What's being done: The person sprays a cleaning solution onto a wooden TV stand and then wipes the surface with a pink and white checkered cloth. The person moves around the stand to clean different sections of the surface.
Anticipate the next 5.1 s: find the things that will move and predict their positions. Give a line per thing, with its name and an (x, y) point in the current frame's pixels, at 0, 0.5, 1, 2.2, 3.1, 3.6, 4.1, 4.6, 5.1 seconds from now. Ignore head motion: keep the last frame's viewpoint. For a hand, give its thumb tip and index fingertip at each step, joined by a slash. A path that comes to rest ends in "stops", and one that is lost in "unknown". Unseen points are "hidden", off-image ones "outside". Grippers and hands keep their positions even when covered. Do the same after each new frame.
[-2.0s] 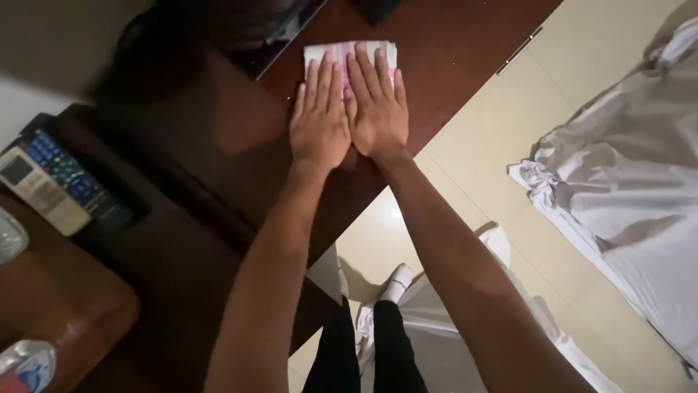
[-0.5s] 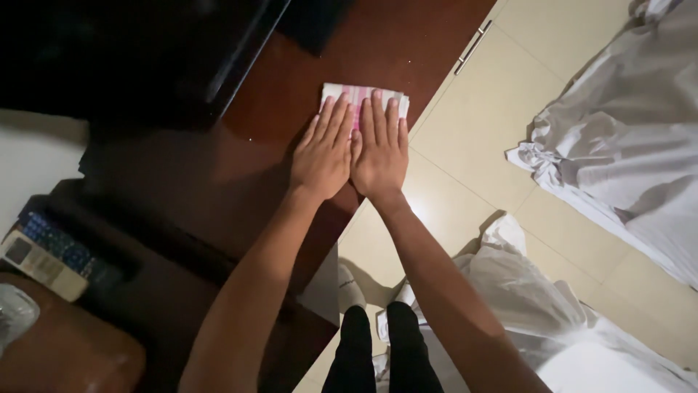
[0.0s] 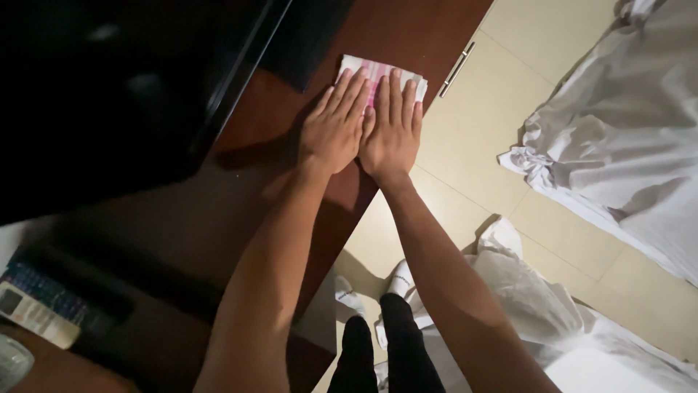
pink and white checkered cloth: (374, 98) (395, 51) outside (417, 8) (295, 169) (257, 150) (249, 145) (269, 226) (268, 252)
left hand: (364, 115)/(367, 78) (384, 70)/(390, 30) (400, 14)/outside (408, 29)/outside (301, 190)/(276, 168) (265, 171)/(230, 155) (259, 165)/(225, 144) (276, 248)/(249, 230) (272, 274)/(249, 259)
right hand: (370, 108)/(387, 77) (392, 61)/(411, 30) (412, 1)/outside (414, 25)/outside (298, 181)/(284, 145) (259, 164)/(235, 129) (251, 156)/(232, 119) (274, 237)/(259, 206) (273, 261)/(259, 233)

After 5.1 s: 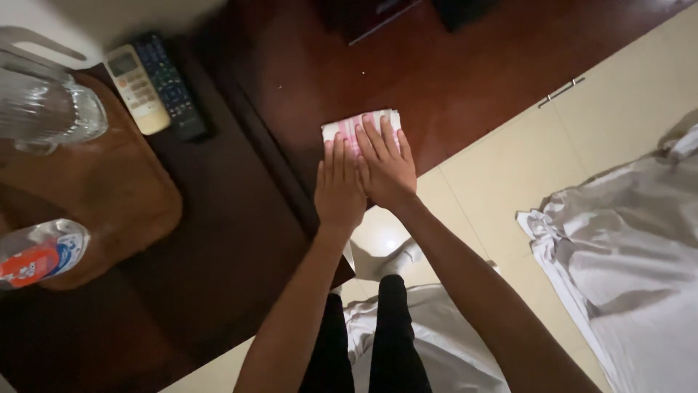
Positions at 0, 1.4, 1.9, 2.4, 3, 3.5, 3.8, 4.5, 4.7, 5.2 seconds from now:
pink and white checkered cloth: (363, 147) (417, 146) (472, 109) (538, 70) (627, 13) outside outside outside outside outside
left hand: (359, 165)/(346, 143) (407, 155)/(408, 121) (468, 119)/(468, 84) (532, 76)/(539, 42) (625, 14)/outside outside outside outside outside outside
right hand: (359, 159)/(361, 129) (415, 156)/(432, 130) (470, 119)/(490, 95) (538, 77)/(560, 54) (629, 18)/outside outside outside outside outside outside

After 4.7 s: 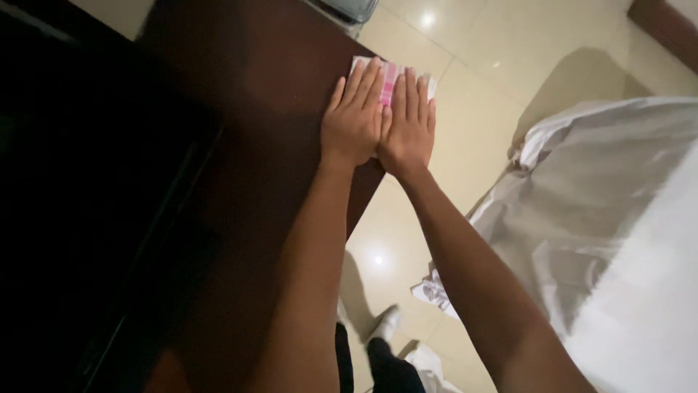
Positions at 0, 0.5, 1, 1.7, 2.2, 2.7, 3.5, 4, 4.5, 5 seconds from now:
pink and white checkered cloth: (387, 98) (377, 94) (345, 141) (285, 72) (224, 10) outside (260, 65) (337, 138) (332, 151) (267, 188)
left hand: (382, 100)/(377, 64) (375, 98)/(365, 67) (349, 147)/(319, 128) (289, 78)/(252, 61) (229, 20)/(193, 6) outside (267, 72)/(234, 81) (345, 144)/(314, 158) (342, 155)/(312, 171) (276, 191)/(252, 213)
right hand: (387, 108)/(403, 75) (378, 104)/(384, 65) (348, 151)/(335, 118) (291, 81)/(270, 50) (233, 18)/outside outside (270, 66)/(234, 56) (344, 138)/(311, 132) (341, 149)/(305, 149) (276, 181)/(242, 191)

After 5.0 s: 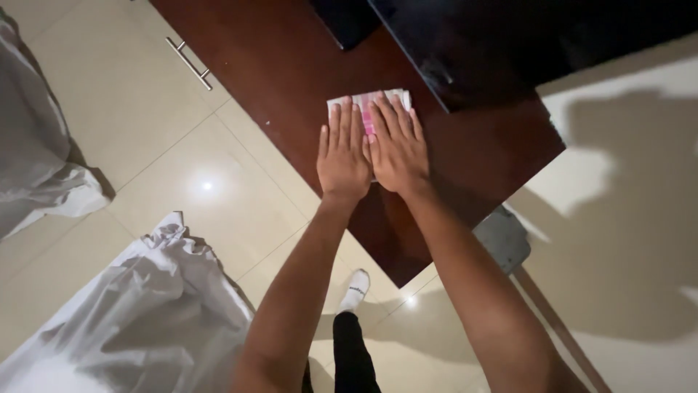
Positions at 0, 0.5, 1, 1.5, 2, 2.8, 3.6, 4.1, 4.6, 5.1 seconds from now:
pink and white checkered cloth: (371, 128) (363, 84) (368, 138) (348, 179) (323, 150) (294, 86) (273, 40) (248, 5) outside outside
left hand: (368, 135)/(355, 104) (360, 91)/(344, 58) (363, 148)/(348, 118) (346, 191)/(329, 165) (321, 159)/(297, 137) (294, 98)/(269, 75) (269, 47)/(245, 23) (245, 12)/outside outside outside
right hand: (373, 137)/(376, 103) (366, 90)/(367, 53) (370, 145)/(372, 110) (348, 188)/(351, 150) (327, 155)/(317, 120) (301, 92)/(285, 54) (277, 45)/(263, 2) (252, 10)/outside outside outside

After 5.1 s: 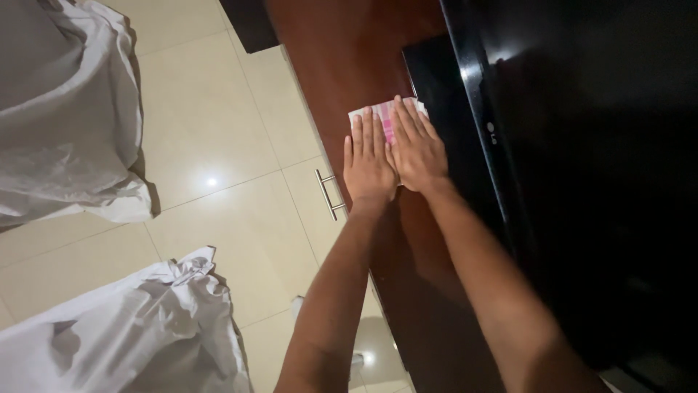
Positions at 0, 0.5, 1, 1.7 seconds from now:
pink and white checkered cloth: (390, 135) (385, 115) (377, 90) (364, 37)
left hand: (388, 144)/(374, 116) (381, 122)/(367, 94) (374, 97)/(359, 69) (360, 40)/(346, 11)
right hand: (392, 142)/(396, 105) (386, 121)/(389, 84) (379, 96)/(382, 59) (366, 43)/(369, 3)

